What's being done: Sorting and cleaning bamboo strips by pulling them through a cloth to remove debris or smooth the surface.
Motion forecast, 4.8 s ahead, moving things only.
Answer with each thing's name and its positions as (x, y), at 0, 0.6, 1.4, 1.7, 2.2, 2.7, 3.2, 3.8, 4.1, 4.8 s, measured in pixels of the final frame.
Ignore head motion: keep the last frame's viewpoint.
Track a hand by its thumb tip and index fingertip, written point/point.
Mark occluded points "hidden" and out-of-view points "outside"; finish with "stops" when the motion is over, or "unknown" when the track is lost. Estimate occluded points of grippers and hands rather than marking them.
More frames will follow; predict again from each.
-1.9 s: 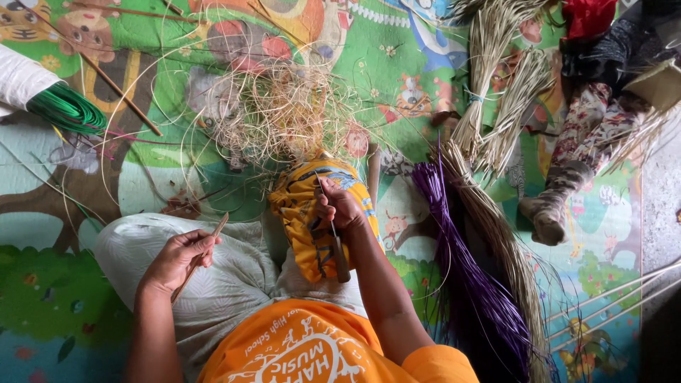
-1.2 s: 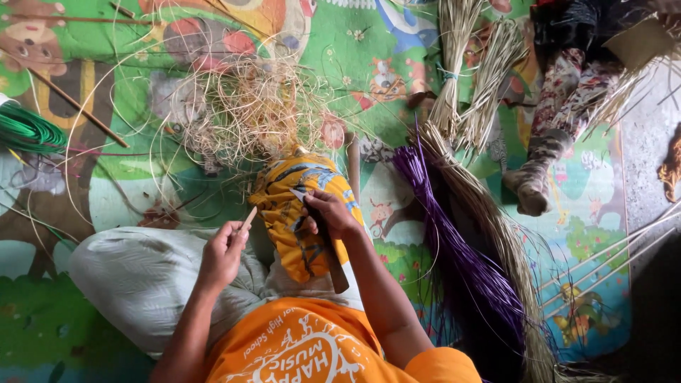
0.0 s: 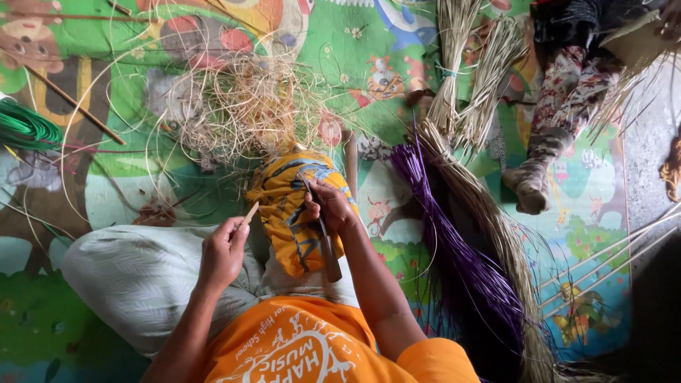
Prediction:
long thin bamboo strip: (247, 218) (248, 218) (245, 218) (246, 219) (245, 220) (246, 221) (246, 222) (173, 332) (177, 321) (178, 320)

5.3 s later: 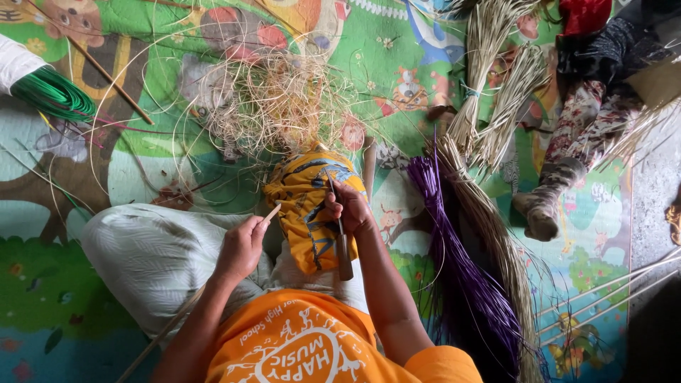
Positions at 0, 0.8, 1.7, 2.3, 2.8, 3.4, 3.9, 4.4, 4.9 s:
left hand: (267, 223)/(268, 225) (265, 224)/(268, 226) (265, 229)/(284, 201) (267, 228)/(286, 209) (268, 228)/(286, 209) (268, 228)/(287, 209) (267, 229)/(287, 209) (268, 227)/(287, 209) (273, 212)/(272, 214)
right hand: (337, 183)/(329, 184) (337, 182)/(332, 185) (336, 182)/(330, 182) (336, 181)/(330, 180) (337, 182)/(330, 180) (337, 183)/(331, 184) (339, 179)/(329, 175) (339, 182)/(331, 179) (346, 183)/(344, 184)

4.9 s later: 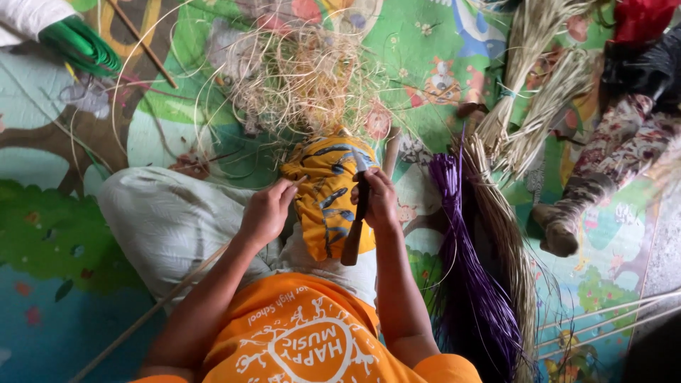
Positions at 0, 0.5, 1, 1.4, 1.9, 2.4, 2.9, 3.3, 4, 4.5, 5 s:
long thin bamboo strip: (197, 272) (168, 301) (170, 298) (172, 300) (170, 296) (167, 289) (171, 293) (172, 300) (171, 296) (167, 283) (167, 286)
knife with wooden handle: (359, 211) (325, 229) (320, 231) (321, 232) (321, 226) (323, 224) (318, 228) (320, 225) (321, 222) stops
left hand: (294, 192)/(293, 193) (310, 187)/(308, 187) (318, 198)/(305, 201) (319, 200)/(308, 196) (321, 195)/(309, 198) (323, 190)/(301, 200) (320, 196)/(307, 188) (321, 192)/(310, 190) (321, 190)/(310, 190) (322, 186)/(301, 197) (323, 185)/(300, 186)
right hand: (369, 171)/(368, 172) (328, 194)/(347, 169) (324, 196)/(342, 172) (327, 195)/(343, 171) (332, 191)/(339, 173) (335, 187)/(335, 173) (323, 191)/(339, 166) (329, 188)/(342, 162) (330, 185)/(339, 164) (333, 182)/(330, 168) (331, 181)/(336, 163)

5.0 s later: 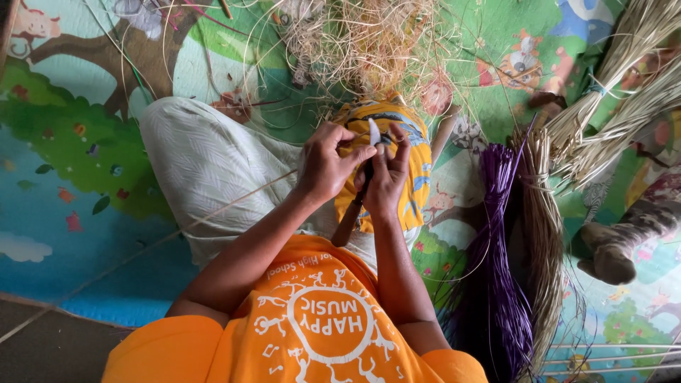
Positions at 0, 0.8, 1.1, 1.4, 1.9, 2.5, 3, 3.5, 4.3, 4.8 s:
long thin bamboo strip: (202, 219) (202, 232) (198, 225) (196, 213) (191, 216) (203, 234) (203, 244) (197, 227) (206, 222) (204, 223)
left hand: (375, 151)/(350, 146) (374, 153)/(360, 148) (372, 154)/(353, 151) (371, 152)/(342, 154) (365, 147)/(337, 139) (368, 163)/(367, 139) (374, 156)/(362, 151) (376, 154)/(354, 146) (370, 155)/(360, 153) (378, 149)/(362, 150)
right hand: (382, 148)/(392, 129) (383, 148)/(395, 130) (384, 150)/(387, 135) (382, 149)/(382, 137) (402, 137)/(404, 128) (376, 156)/(399, 129) (381, 153)/(393, 126) (397, 143)/(400, 122) (380, 152)/(405, 125) (391, 150)/(396, 127)

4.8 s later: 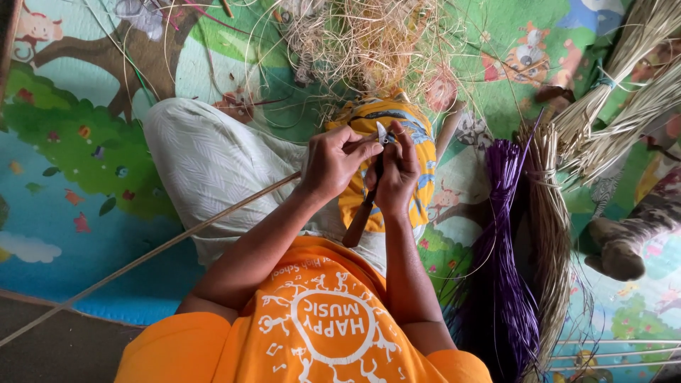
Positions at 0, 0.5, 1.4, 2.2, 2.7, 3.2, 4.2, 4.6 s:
long thin bamboo strip: (204, 224) (199, 224) (199, 218) (207, 229) (200, 221) (193, 212) stops
left hand: (379, 148)/(363, 148) (374, 149)/(356, 146) (370, 147)/(350, 145) (368, 154)/(360, 150) (376, 149)/(359, 148) (380, 147)/(344, 153) (376, 148)/(344, 153) (366, 150)/(354, 137)
right hand: (393, 148)/(398, 124) (387, 147)/(396, 122) (384, 147)/(397, 123) (378, 151)/(403, 126) (389, 148)/(400, 128) (395, 144)/(395, 128) (391, 145)/(389, 127) (411, 132)/(426, 112)

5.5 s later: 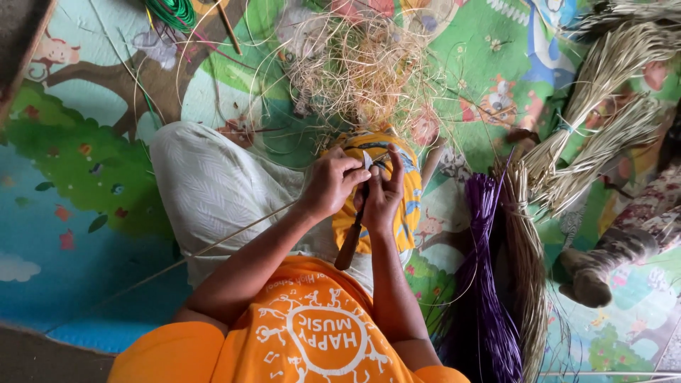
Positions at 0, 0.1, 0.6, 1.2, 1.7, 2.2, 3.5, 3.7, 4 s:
long thin bamboo strip: (218, 243) (218, 236) (203, 221) (213, 240) (201, 236) (201, 240) (203, 247) (203, 246) (203, 239)
knife with wooden handle: (360, 211) (361, 210) (365, 203) (359, 209) (360, 206) (380, 207) (402, 216) (400, 220) (395, 222)
left hand: (371, 174)/(361, 172) (373, 173)/(361, 170) (377, 171)/(353, 166) (369, 170)/(357, 166) (372, 168)/(353, 169) (358, 153)/(372, 136) (370, 169)/(373, 169) (375, 173)/(373, 174) (376, 167)/(375, 172)
right hand: (378, 170)/(392, 149) (381, 168)/(393, 147) (387, 164)/(386, 148) (378, 165)/(385, 146) (382, 165)/(383, 149) (413, 162)/(411, 149) (420, 165)/(425, 151) (407, 169)/(412, 153) (401, 169)/(406, 152)

